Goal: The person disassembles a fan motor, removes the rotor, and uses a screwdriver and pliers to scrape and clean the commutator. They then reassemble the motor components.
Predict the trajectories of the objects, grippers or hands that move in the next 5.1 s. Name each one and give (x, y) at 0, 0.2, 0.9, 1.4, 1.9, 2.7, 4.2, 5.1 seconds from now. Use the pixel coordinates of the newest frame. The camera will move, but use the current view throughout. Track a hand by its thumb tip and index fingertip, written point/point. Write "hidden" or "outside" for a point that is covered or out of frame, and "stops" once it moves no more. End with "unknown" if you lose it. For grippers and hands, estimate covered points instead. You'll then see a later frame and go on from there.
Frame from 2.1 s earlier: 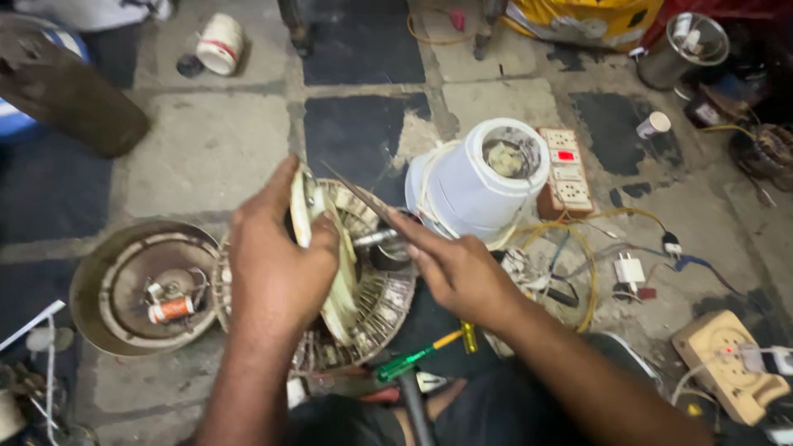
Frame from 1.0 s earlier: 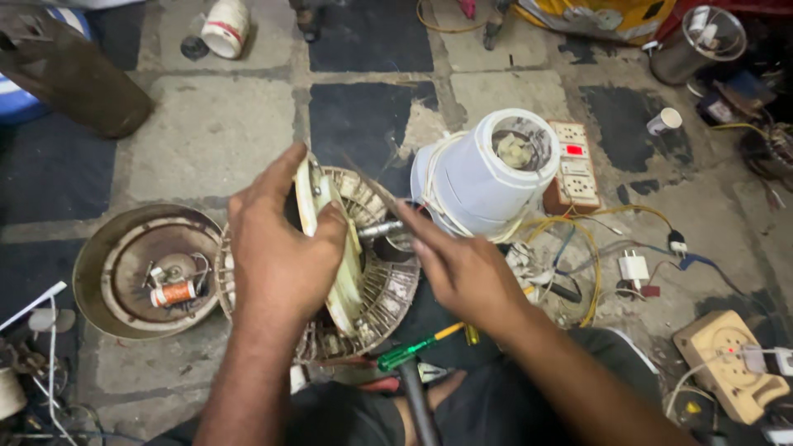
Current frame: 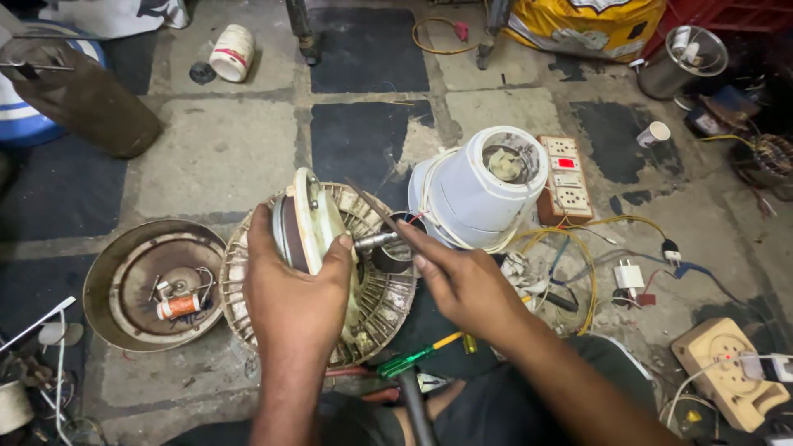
right hand: (419, 262)/(401, 221) (414, 261)/(394, 215) (429, 290)/(425, 245) (418, 285)/(419, 238) (412, 281)/(409, 227) (421, 244)/(378, 198) (426, 257)/(393, 214) (428, 259)/(398, 215)

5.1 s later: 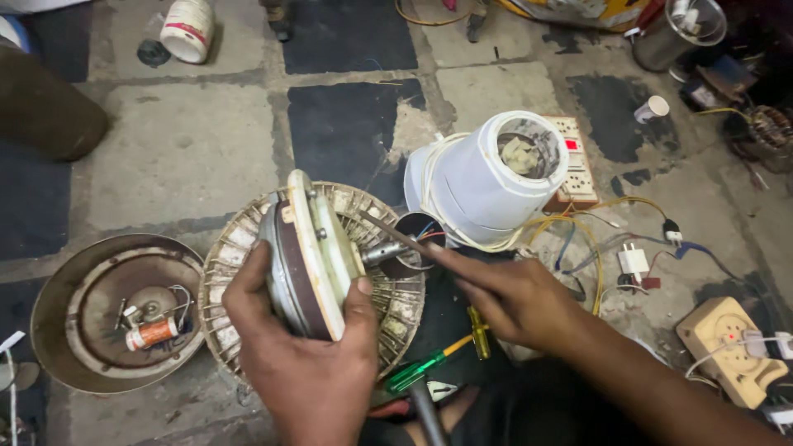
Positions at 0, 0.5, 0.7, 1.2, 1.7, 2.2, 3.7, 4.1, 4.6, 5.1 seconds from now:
cream and grey fan motor with shaft: (307, 258) (304, 261) (306, 261) (296, 264) (302, 255) (313, 267) (301, 270) (297, 277) (289, 272) (293, 265)
thin metal hand file: (404, 240) (375, 227) (398, 247) (384, 217) (380, 227) (425, 233) (398, 207) (386, 219) (385, 237) (420, 240)
left hand: (357, 285)/(255, 251) (359, 293)/(259, 255) (357, 291)/(254, 253) (354, 297)/(251, 260) (358, 293)/(255, 255) (359, 296)/(251, 259) (359, 298)/(243, 268) (360, 297)/(241, 266) (353, 294)/(240, 262) (355, 292)/(242, 260)
right hand: (451, 281)/(416, 235) (449, 282)/(411, 235) (445, 282)/(408, 235) (449, 275)/(419, 229) (456, 298)/(429, 250) (457, 292)/(439, 244) (417, 300)/(417, 233) (411, 296)/(403, 224) (443, 294)/(422, 249) (461, 286)/(435, 238)

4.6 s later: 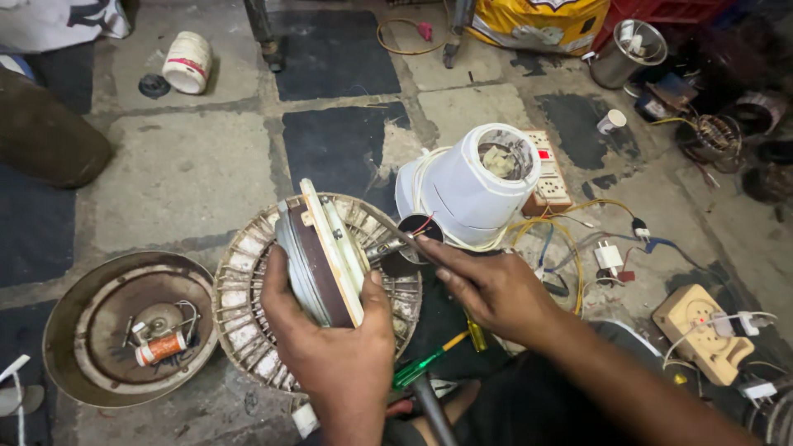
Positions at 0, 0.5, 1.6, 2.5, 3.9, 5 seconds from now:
cream and grey fan motor with shaft: (321, 260) (323, 255) (323, 252) (333, 255) (337, 249) (327, 246)
thin metal hand file: (396, 232) (428, 233) (408, 237) (398, 238) (391, 230) (388, 228)
left hand: (377, 278)/(278, 253) (378, 276)/(279, 251) (374, 276)/(278, 249) (375, 278)/(280, 249) (379, 276)/(290, 240) (380, 276)/(286, 239)
right hand: (451, 280)/(430, 240) (467, 272)/(442, 229) (452, 275)/(431, 234) (467, 277)/(422, 233) (458, 264)/(421, 227) (461, 268)/(426, 230)

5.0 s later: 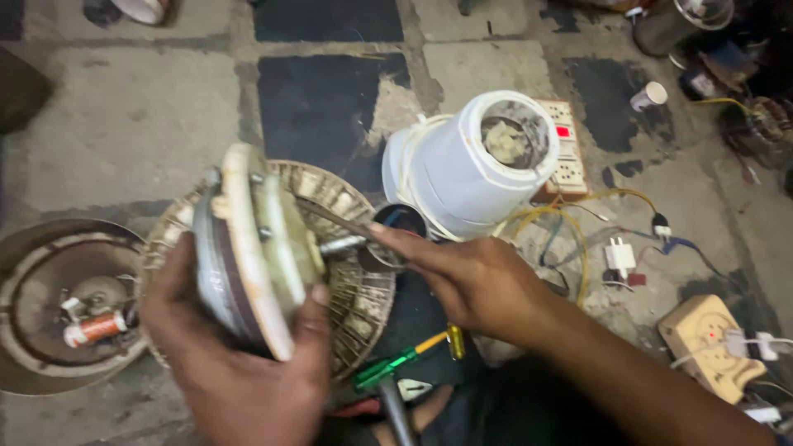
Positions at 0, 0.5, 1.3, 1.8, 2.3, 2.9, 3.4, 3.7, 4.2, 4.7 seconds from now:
cream and grey fan motor with shaft: (252, 254) (270, 258) (271, 251) (249, 235) (269, 253) (271, 252) (266, 252) (283, 252) (269, 243) (286, 257)
thin metal hand file: (347, 224) (356, 222) (359, 218) (336, 195) (424, 216) (383, 230) (394, 231) (388, 234) (365, 210) (436, 233)
left hand: (323, 293)/(192, 244) (328, 293)/(198, 246) (323, 293)/(194, 251) (334, 291)/(204, 242) (323, 296)/(195, 249) (334, 295)/(204, 249) (331, 299)/(201, 252) (337, 297)/(213, 244) stops
right hand: (435, 278)/(393, 232) (427, 268)/(379, 218) (422, 263)/(383, 214) (428, 265)/(391, 218) (456, 256)/(432, 208) (427, 274)/(393, 216) (461, 297)/(438, 248) (431, 286)/(405, 230) (435, 286)/(404, 231) (463, 282)/(443, 229)

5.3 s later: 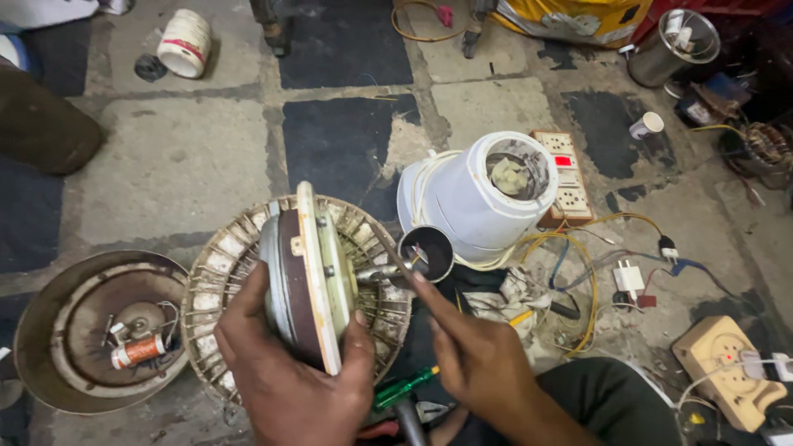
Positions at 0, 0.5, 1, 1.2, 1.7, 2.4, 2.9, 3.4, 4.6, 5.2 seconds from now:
cream and grey fan motor with shaft: (307, 280) (291, 269) (307, 283) (302, 281) (294, 263) (296, 277) (291, 283) (298, 270) (305, 277) (304, 277)
thin metal hand file: (399, 263) (387, 248) (406, 269) (399, 261) (382, 233) (410, 257) (400, 264) (385, 235) (403, 263) (505, 239)
right hand: (437, 327)/(421, 271) (446, 317)/(420, 268) (444, 313)/(420, 263) (441, 311)/(417, 262) (434, 304)/(412, 254) (449, 320)/(441, 276) (443, 324)/(433, 277) (429, 312)/(414, 259) (418, 300)/(413, 245) (468, 290)/(485, 253)

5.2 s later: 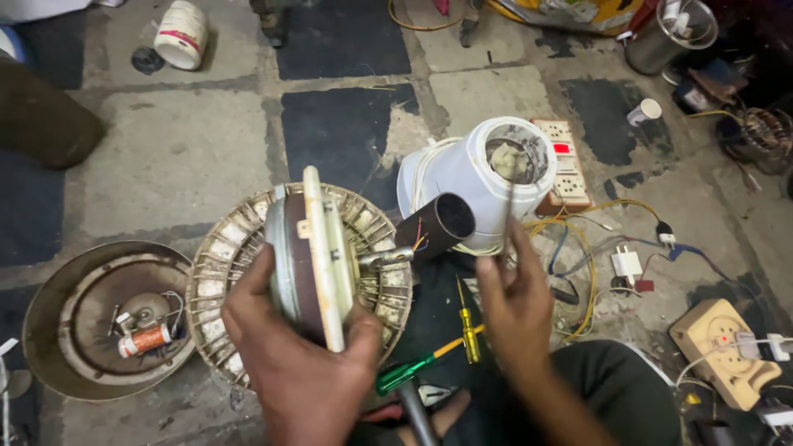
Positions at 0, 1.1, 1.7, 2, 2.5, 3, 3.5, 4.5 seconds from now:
cream and grey fan motor with shaft: (312, 260) (295, 261) (282, 264) (291, 263) (292, 263) (301, 264) (297, 265) (276, 274)
thin metal hand file: (508, 223) (396, 238) (409, 243) (417, 247) (398, 246) (403, 253) (396, 206) (428, 374)
left hand: (352, 310)/(256, 260) (341, 299)/(237, 261) (330, 301)/(224, 259) (338, 304)/(234, 263) (343, 304)/(236, 264) (348, 305)/(239, 266) (348, 310)/(237, 274) (303, 301)/(213, 271)
right hand: (473, 275)/(489, 238) (426, 299)/(418, 251) (448, 294)/(428, 241) (456, 317)/(452, 273) (433, 306)/(415, 253) (430, 316)/(413, 257) (435, 290)/(424, 241) (458, 394)/(459, 351)

